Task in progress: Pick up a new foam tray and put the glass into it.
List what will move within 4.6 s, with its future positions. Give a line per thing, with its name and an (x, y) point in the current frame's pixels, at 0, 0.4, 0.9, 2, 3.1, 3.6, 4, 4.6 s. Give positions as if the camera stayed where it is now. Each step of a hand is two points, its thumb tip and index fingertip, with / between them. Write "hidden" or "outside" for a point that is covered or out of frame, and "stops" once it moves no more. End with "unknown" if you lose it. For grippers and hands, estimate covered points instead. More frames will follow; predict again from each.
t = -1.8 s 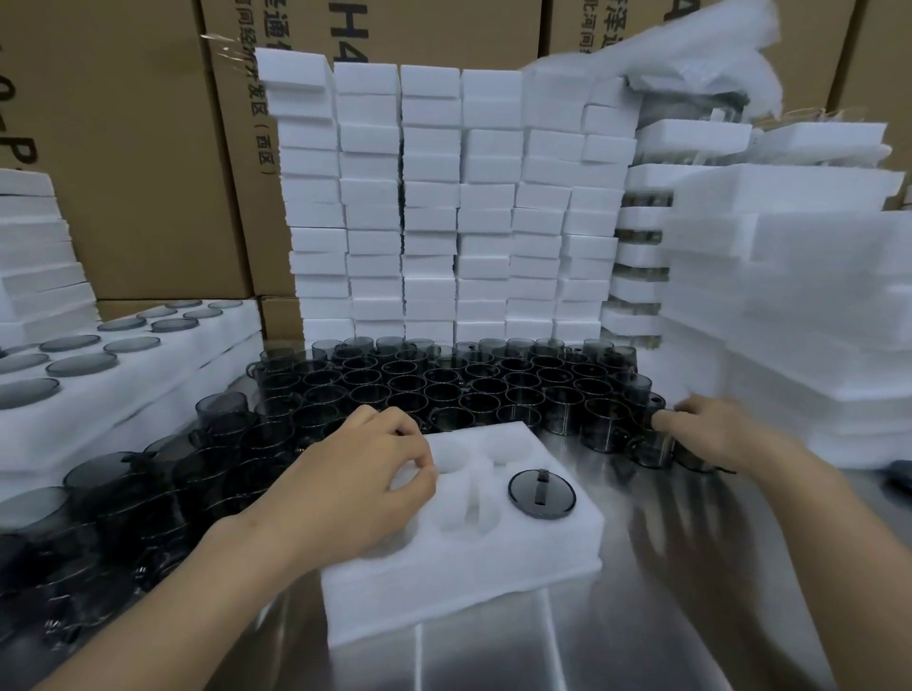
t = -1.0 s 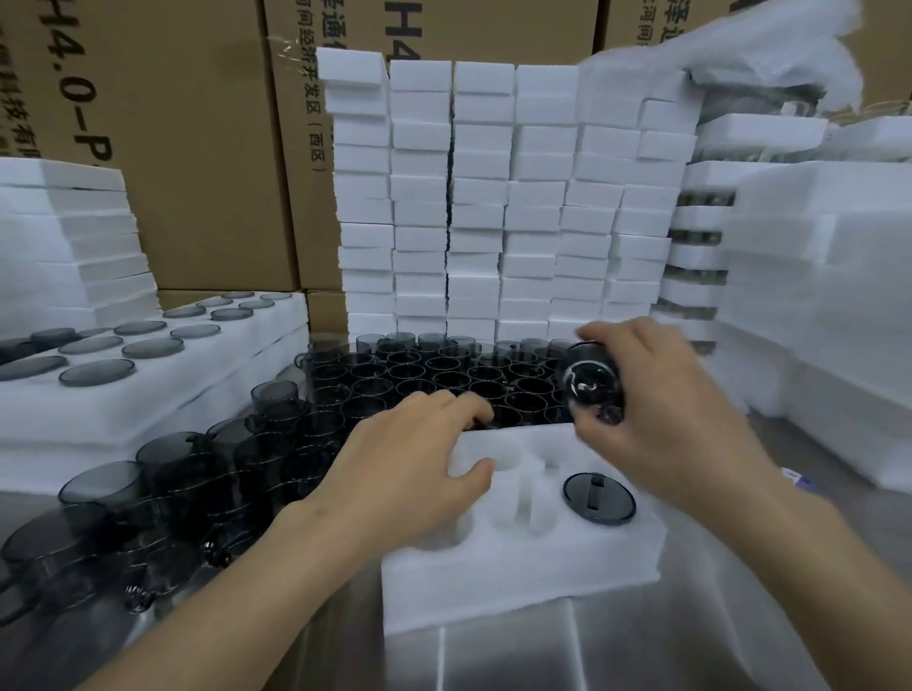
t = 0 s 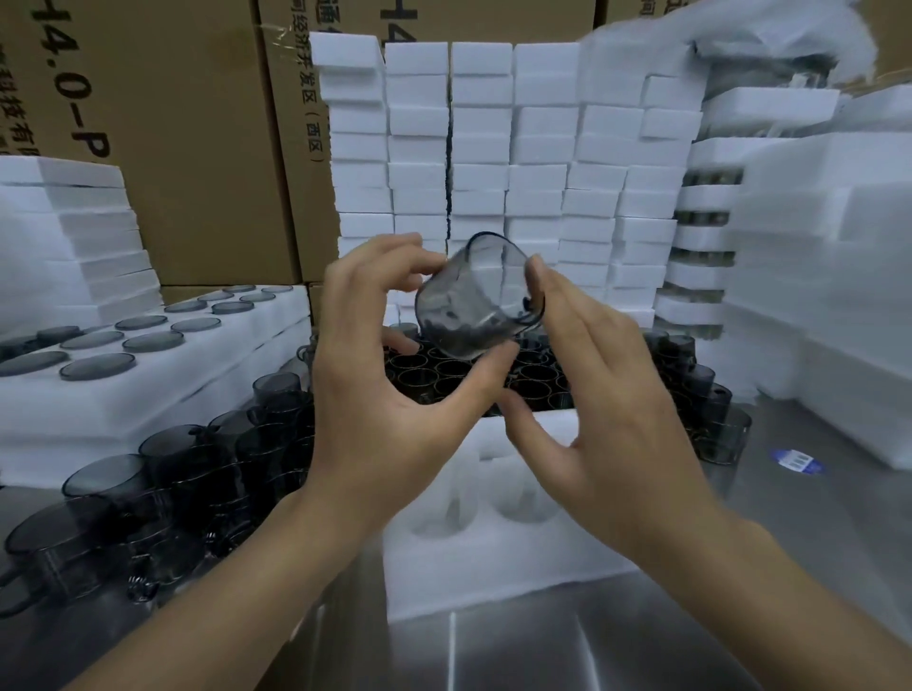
smoky glass cup with handle: (477, 298) (476, 323) (464, 291) (517, 356) (523, 426) (515, 452) stops
left hand: (501, 349)/(443, 262) (496, 364)/(473, 266) (473, 338)/(439, 250) (438, 319)/(481, 345) (478, 434)/(478, 441) (475, 424)/(482, 432) (499, 427)/(503, 411) (255, 329)/(263, 329)
right hand: (505, 385)/(537, 271) (486, 445)/(477, 426) (478, 450)/(474, 439) (506, 397)/(536, 315) (533, 454)/(501, 372) (503, 459)/(490, 416) (512, 452)/(512, 435) (570, 441)/(568, 442)

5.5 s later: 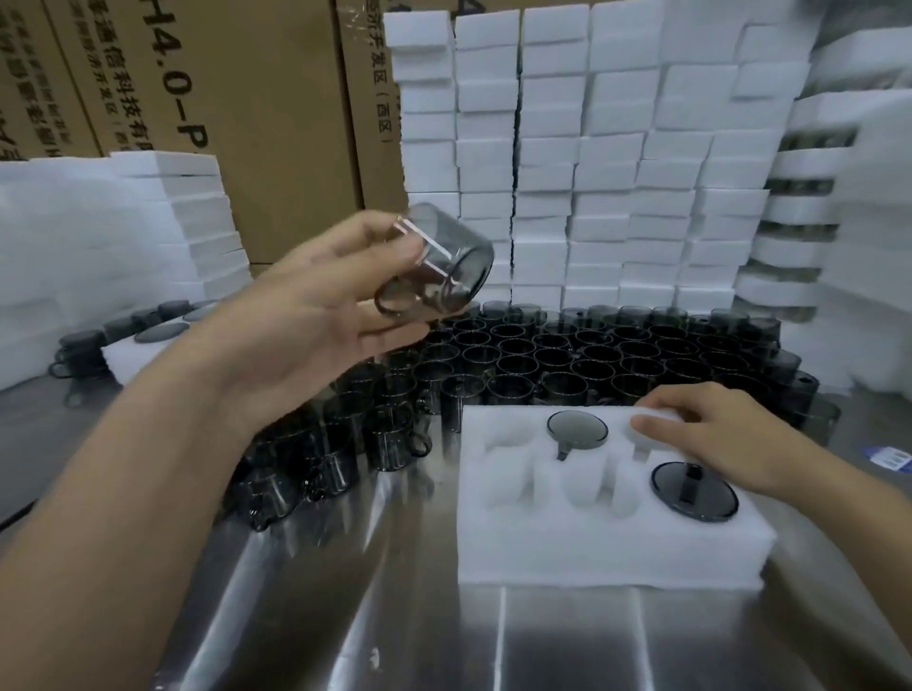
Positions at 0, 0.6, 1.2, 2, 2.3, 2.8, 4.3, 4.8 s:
smoky glass cup with handle: (445, 259) (533, 170) (562, 229) (621, 292) (608, 297) (588, 339) (502, 421) (506, 426)
left hand: (428, 247)/(437, 249) (506, 164)/(574, 222) (586, 271)/(536, 205) (563, 299)/(580, 275) (573, 296)/(576, 273) (584, 342)/(562, 318) (525, 442)/(491, 401) (541, 419)/(501, 420)
right hand: (633, 413)/(634, 430) (633, 412)/(627, 426) (636, 410)/(629, 411) (612, 334)/(636, 286) (644, 301)/(586, 311) (633, 301)/(598, 327) (593, 366)/(592, 349) (588, 380)/(584, 368)

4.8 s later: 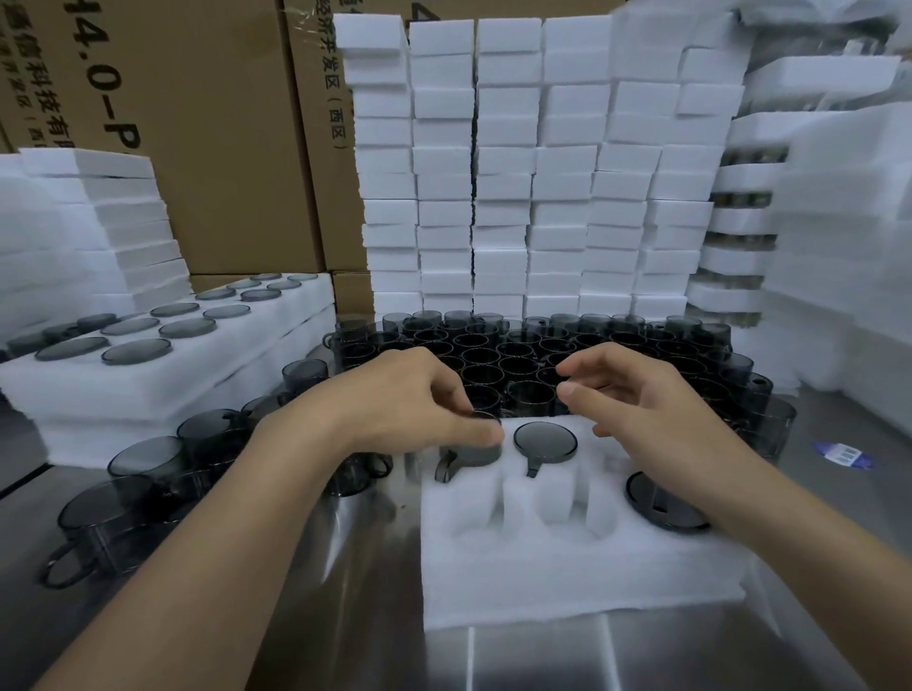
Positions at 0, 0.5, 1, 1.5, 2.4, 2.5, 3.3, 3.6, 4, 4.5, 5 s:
smoky glass cup with handle: hidden hidden (413, 406) (492, 240) (523, 265) (542, 299) (572, 304) (566, 307) (589, 466) (583, 479) (566, 495)
left hand: (511, 429)/(468, 432) (513, 440)/(479, 436) (429, 423)/(429, 411) (494, 280)/(460, 221) (488, 246)/(524, 283) (534, 272)/(517, 281) (534, 269)/(548, 287) (554, 296)/(540, 280) (644, 468)/(585, 432) (649, 500)/(554, 439) (667, 421)/(617, 368)
right hand: (560, 386)/(554, 374) (560, 391)/(552, 386) (559, 390)/(554, 388) (556, 394)/(550, 397) (562, 371)/(565, 342) (563, 356)/(595, 288) (621, 295)/(545, 317) (604, 303)/(553, 336) (697, 294)/(650, 323) (655, 322)/(631, 333) (641, 333)/(627, 337)

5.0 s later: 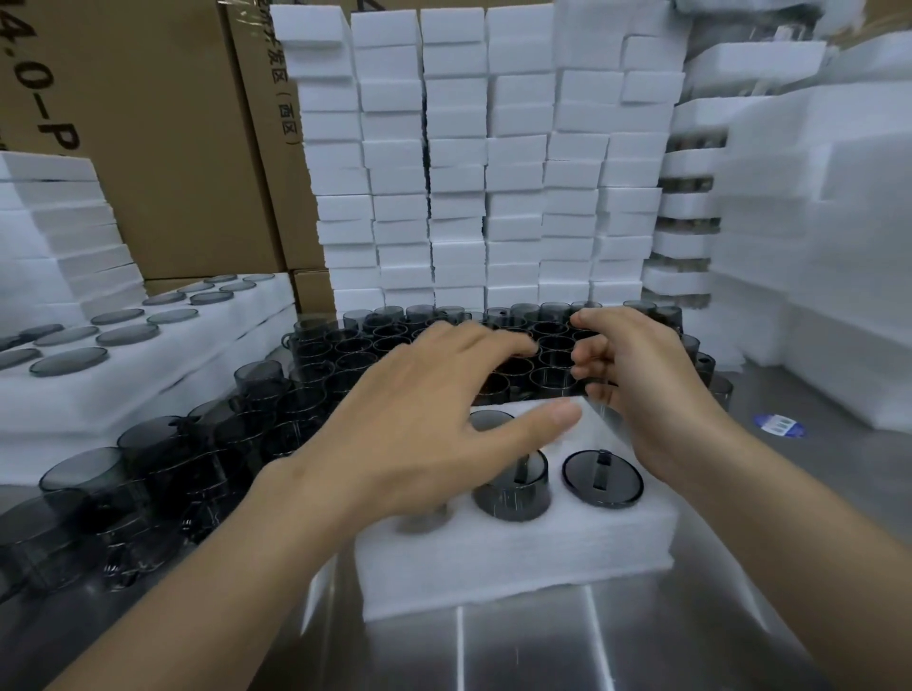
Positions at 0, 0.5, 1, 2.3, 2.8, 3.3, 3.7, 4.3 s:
smoky glass cup with handle: hidden hidden hidden (424, 244) (404, 251) (474, 298) (500, 275) (496, 298)
left hand: (578, 401)/(547, 353) (515, 570)/(525, 408) (486, 383)/(475, 390) (378, 213)/(434, 258) (378, 233)/(460, 287) (447, 262)/(478, 307) (439, 236)/(484, 265) (461, 267)/(467, 292)
right hand: (579, 318)/(567, 323) (533, 368)/(527, 381) (522, 399)/(520, 403) (521, 401)/(520, 404) (519, 401)/(520, 406) (480, 363)/(515, 269) (509, 314)/(507, 291) (507, 311)/(495, 311)

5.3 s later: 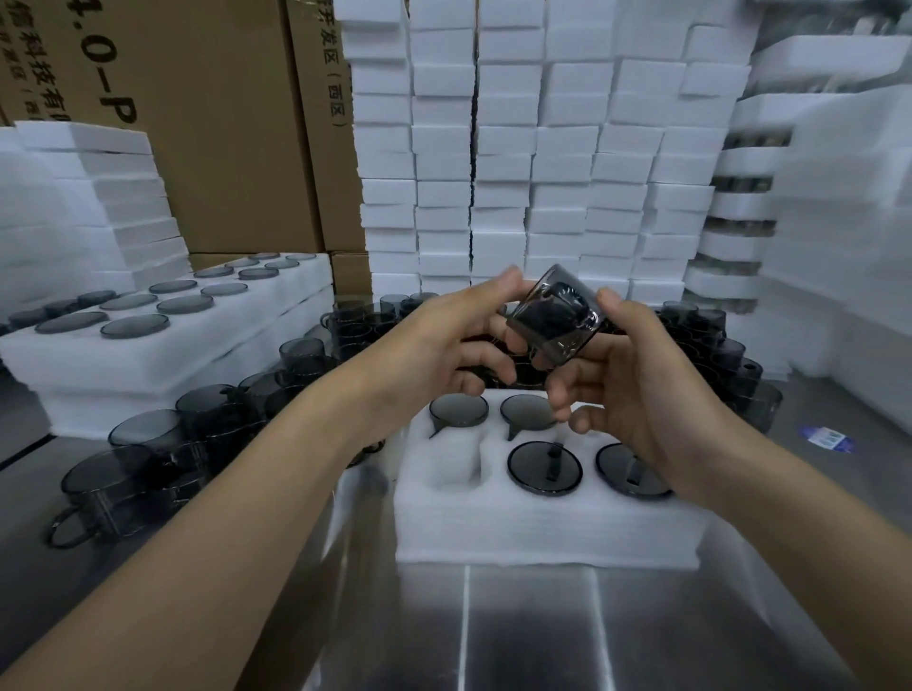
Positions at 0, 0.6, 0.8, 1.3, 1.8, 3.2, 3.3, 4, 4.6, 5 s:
smoky glass cup with handle: (556, 315) (471, 400) (472, 437) (465, 447) (477, 468) (459, 465) stops
smoky glass cup with handle: hidden hidden hidden hidden hidden (541, 208) (539, 129) (562, 178) (579, 285) (582, 281)
left hand: (520, 293)/(544, 298) (519, 385)/(468, 374) (523, 445)/(454, 411) (553, 442)/(435, 424) (577, 513)/(515, 388) (560, 231)/(528, 181) (548, 164)/(504, 93) (554, 143)/(596, 219) (533, 252)/(558, 283) (559, 278)/(561, 270)
right hand: (598, 294)/(529, 364) (673, 304)/(628, 357) (648, 317)/(617, 364) (626, 346)/(615, 374) (619, 353)/(608, 380) (607, 372)/(601, 394) (606, 371)/(600, 394) (607, 371)/(602, 391) (578, 325)/(608, 285) (631, 274)/(559, 318)

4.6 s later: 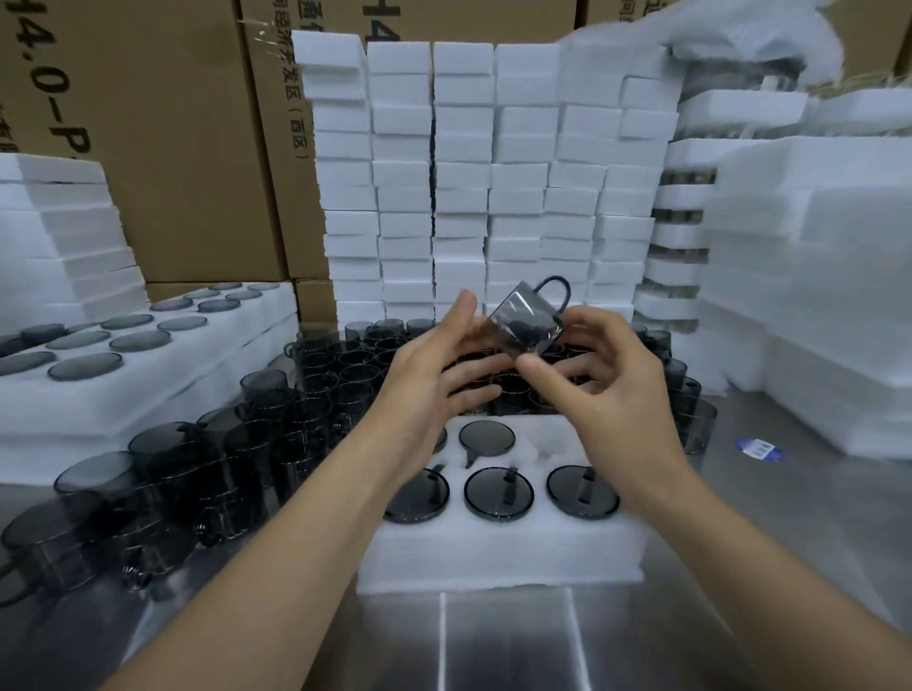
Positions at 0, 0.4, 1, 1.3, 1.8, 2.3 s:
smoky glass cup with handle: (524, 321) (527, 316) (521, 350) (550, 388) (551, 424) (554, 430)
left hand: (479, 292)/(507, 317) (504, 315)/(509, 306) (515, 329)/(504, 338) (554, 387)/(528, 368) (576, 439)/(539, 412) (564, 431)/(531, 408)
right hand: (526, 356)/(552, 319) (570, 310)/(510, 350) (545, 339)/(524, 338) (561, 331)/(531, 338) (547, 385)/(524, 403) (553, 403)/(545, 407)

